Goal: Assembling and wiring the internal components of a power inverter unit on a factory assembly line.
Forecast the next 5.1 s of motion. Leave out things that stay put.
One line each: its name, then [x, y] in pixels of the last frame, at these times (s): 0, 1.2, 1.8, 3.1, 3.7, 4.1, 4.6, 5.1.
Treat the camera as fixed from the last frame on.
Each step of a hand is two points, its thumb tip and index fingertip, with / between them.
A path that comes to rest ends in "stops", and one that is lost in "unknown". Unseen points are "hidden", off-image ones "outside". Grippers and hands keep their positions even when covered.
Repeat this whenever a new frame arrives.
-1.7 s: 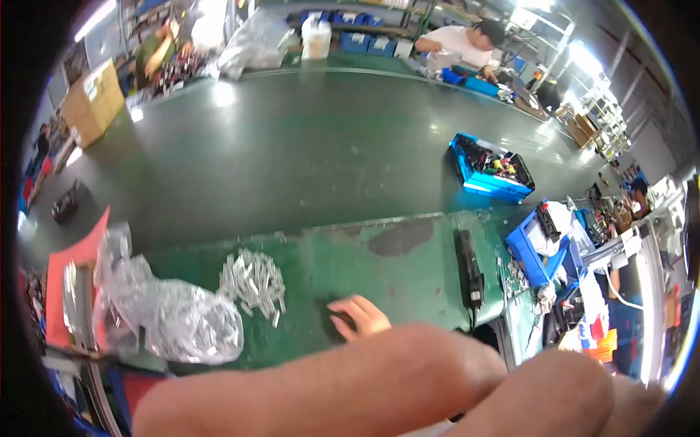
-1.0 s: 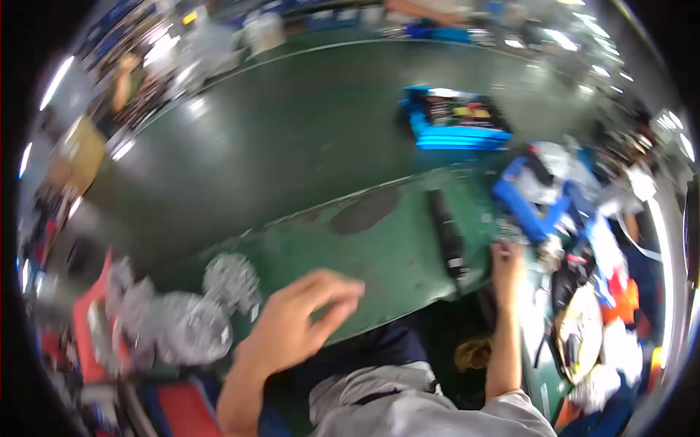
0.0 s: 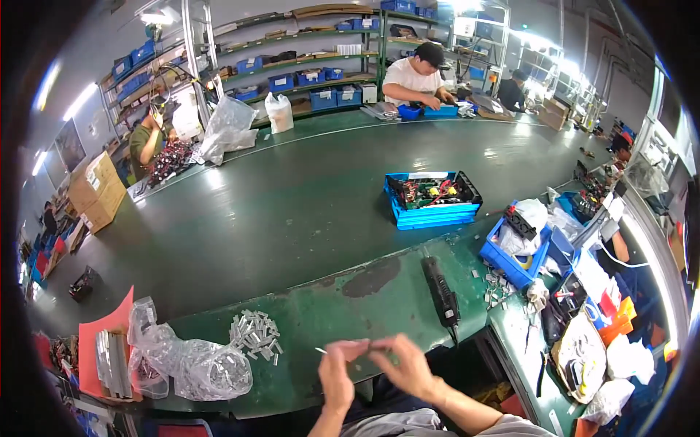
blue open power inverter unit: [432, 199] [432, 199] [397, 206] [360, 317] [359, 306] [364, 302] [364, 302] [363, 291]
metal tweezers: [345, 351] [347, 352] [325, 358] [299, 355] hidden hidden hidden hidden
left hand: [330, 349]/[346, 347] [346, 358]/[344, 353] [316, 351]/[327, 354] [289, 339]/[301, 342] [307, 340]/[285, 323] [296, 334]/[280, 321] [263, 312]/[259, 306] [394, 335]/[393, 310]
right hand: [373, 358]/[376, 343] [485, 251]/[469, 242] [407, 233]/[405, 213] [396, 351]/[386, 343] [452, 308]/[446, 300] [446, 312]/[435, 307] [444, 316]/[436, 309] [410, 356]/[409, 340]

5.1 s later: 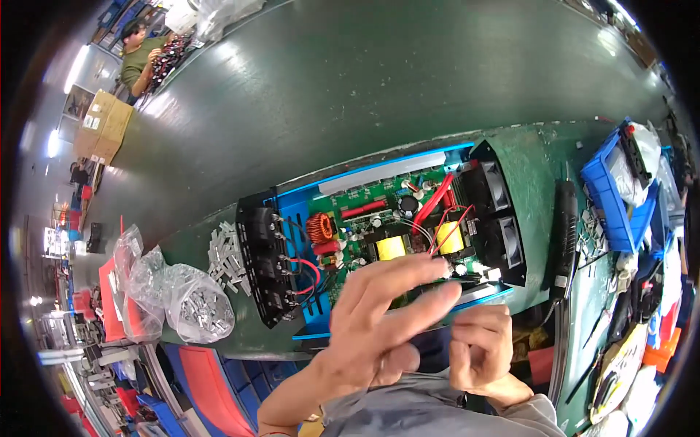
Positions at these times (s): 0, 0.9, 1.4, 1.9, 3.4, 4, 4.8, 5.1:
blue open power inverter unit: [385, 235] [389, 248] [390, 245] [400, 244] [406, 243] [406, 235] [400, 234] [398, 236]
metal tweezers: hidden [489, 208] [448, 208] [424, 174] [407, 178] [418, 178] stops
left hand: [423, 374]/[445, 289] [319, 197]/[319, 168] [324, 191]/[328, 170] [373, 194]/[371, 181] stops
right hand: [450, 350]/[458, 327] [496, 224]/[496, 205] [469, 215]/[460, 195] [440, 180]/[435, 168] [444, 188]/[425, 171] [444, 186]/[432, 173] [439, 182]/[430, 170] [435, 177]/[427, 167]

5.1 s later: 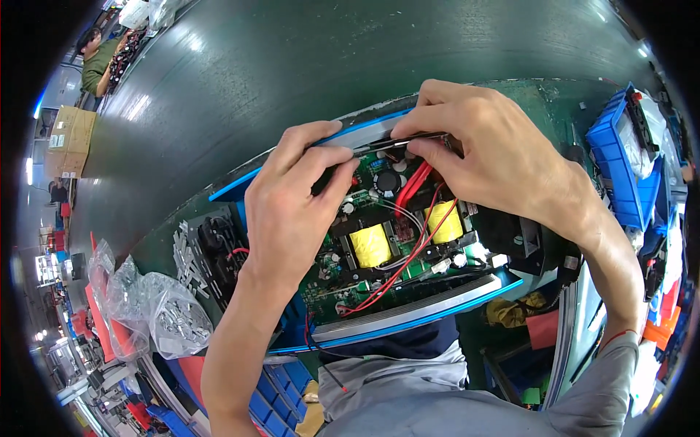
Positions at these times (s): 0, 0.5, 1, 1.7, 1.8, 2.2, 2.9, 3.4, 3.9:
right hand: [419, 141]/[407, 129] [425, 143]/[408, 131] [423, 146]/[412, 131] [425, 141]/[406, 130] [429, 144]/[406, 131] [437, 139]/[409, 125] [427, 147]/[403, 129] [432, 153]/[409, 130] [429, 153]/[420, 134]

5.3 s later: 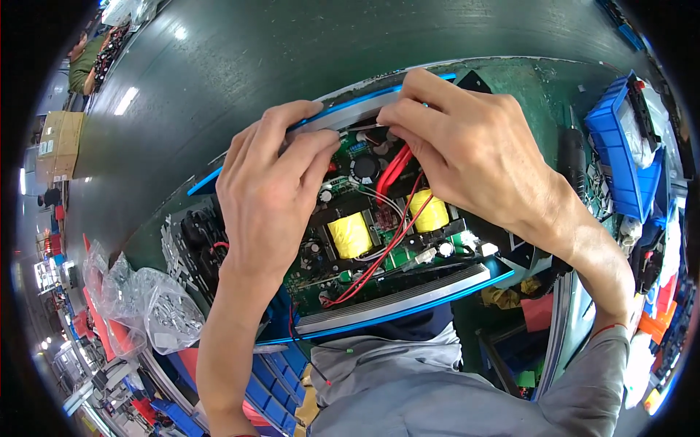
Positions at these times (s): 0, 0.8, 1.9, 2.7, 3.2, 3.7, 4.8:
blue open power inverter unit: [355, 214] [357, 217] [358, 213] [361, 208] [372, 195] stops
metal tweezers: [367, 127] [493, 105] [528, 165] hidden hidden hidden [523, 161]
left hand: [323, 151]/[319, 140] [319, 138]/[315, 132] [289, 337]/[277, 322] [282, 342]/[278, 322] [280, 336]/[281, 319] [268, 334]/[277, 321] [283, 333]/[268, 317]
right hand: [410, 133]/[393, 117] [526, 133]/[519, 109] [522, 179]/[513, 184] [505, 173]/[488, 164] [518, 149]/[473, 145] [493, 159]/[467, 144] [540, 153]/[495, 139]

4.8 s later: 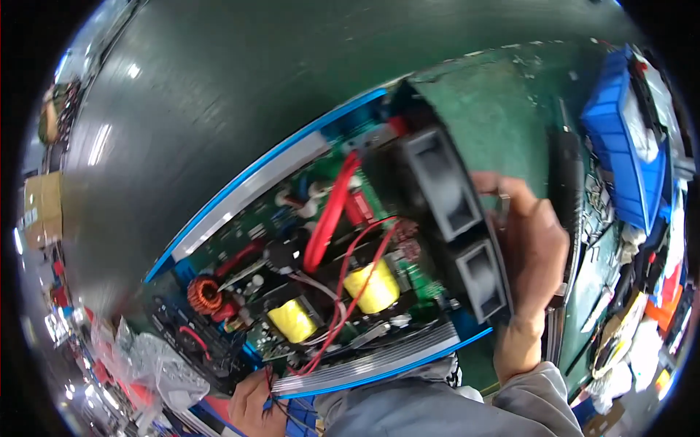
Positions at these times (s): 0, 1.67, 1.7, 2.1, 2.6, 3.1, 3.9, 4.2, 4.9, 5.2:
blue open power inverter unit: [323, 262] [295, 282] stops
metal tweezers: [502, 208] [250, 391] [254, 394] [258, 400] [279, 396] [323, 384] [287, 349] [279, 344] [289, 341] [282, 346]
black plastic panel with red terminal: [647, 101] [647, 101] [647, 101] [647, 101] [647, 101] [647, 101] [641, 97] [655, 108] [681, 174] hidden
small metal clip: hidden hidden hidden hidden hidden [416, 377] [354, 344] [346, 336] [359, 333] [350, 335]
left hand: [276, 386]/[259, 376] [268, 398]/[256, 388] [269, 399]/[258, 389] [264, 402]/[261, 392] [376, 414]/[374, 405] [339, 399]/[331, 369] [304, 352]/[296, 344] [296, 347]/[288, 337] [300, 345]/[290, 333] [303, 346]/[294, 339]
right hand: [525, 199]/[466, 176] [205, 374]/[193, 363] [203, 365]/[190, 357] [184, 353]/[181, 351] outside [431, 377]/[419, 371] [634, 115]/[650, 101] [649, 117]/[656, 114] [667, 171]/[677, 167] [581, 260]/[602, 233]

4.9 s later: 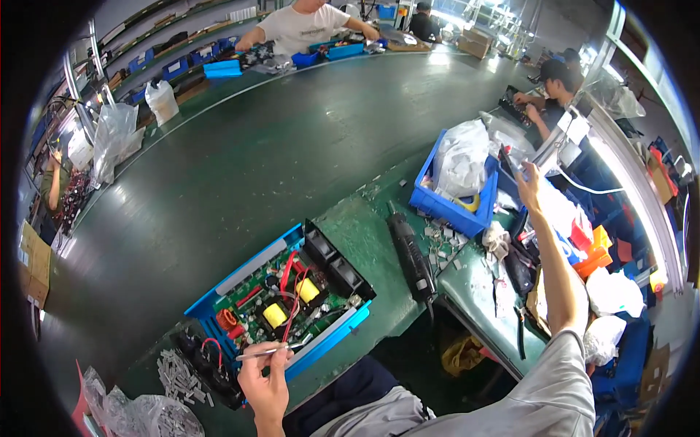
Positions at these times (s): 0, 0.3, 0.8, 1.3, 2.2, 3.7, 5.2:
metal tweezers: [266, 352] [262, 357] [275, 360] [283, 349] [294, 353] [287, 382] [297, 378]
black electric screwdriver: [412, 256] [412, 256] [408, 253] [382, 375] [381, 392] [386, 403] [404, 400]
black plastic panel with red terminal: [511, 164] [490, 168] [490, 168] hidden hidden hidden hidden
left hand: [272, 353]/[266, 348] [275, 355]/[269, 351] [289, 356]/[284, 353] [292, 347]/[288, 344] [303, 346]/[297, 346] [307, 369]/[298, 359] [311, 367]/[301, 350]
right hand: [505, 175]/[512, 163] [420, 264]/[423, 244] [405, 274]/[415, 249] [388, 410]/[390, 389] [404, 383]/[382, 406] [409, 386]/[391, 420] [423, 378]/[399, 420]

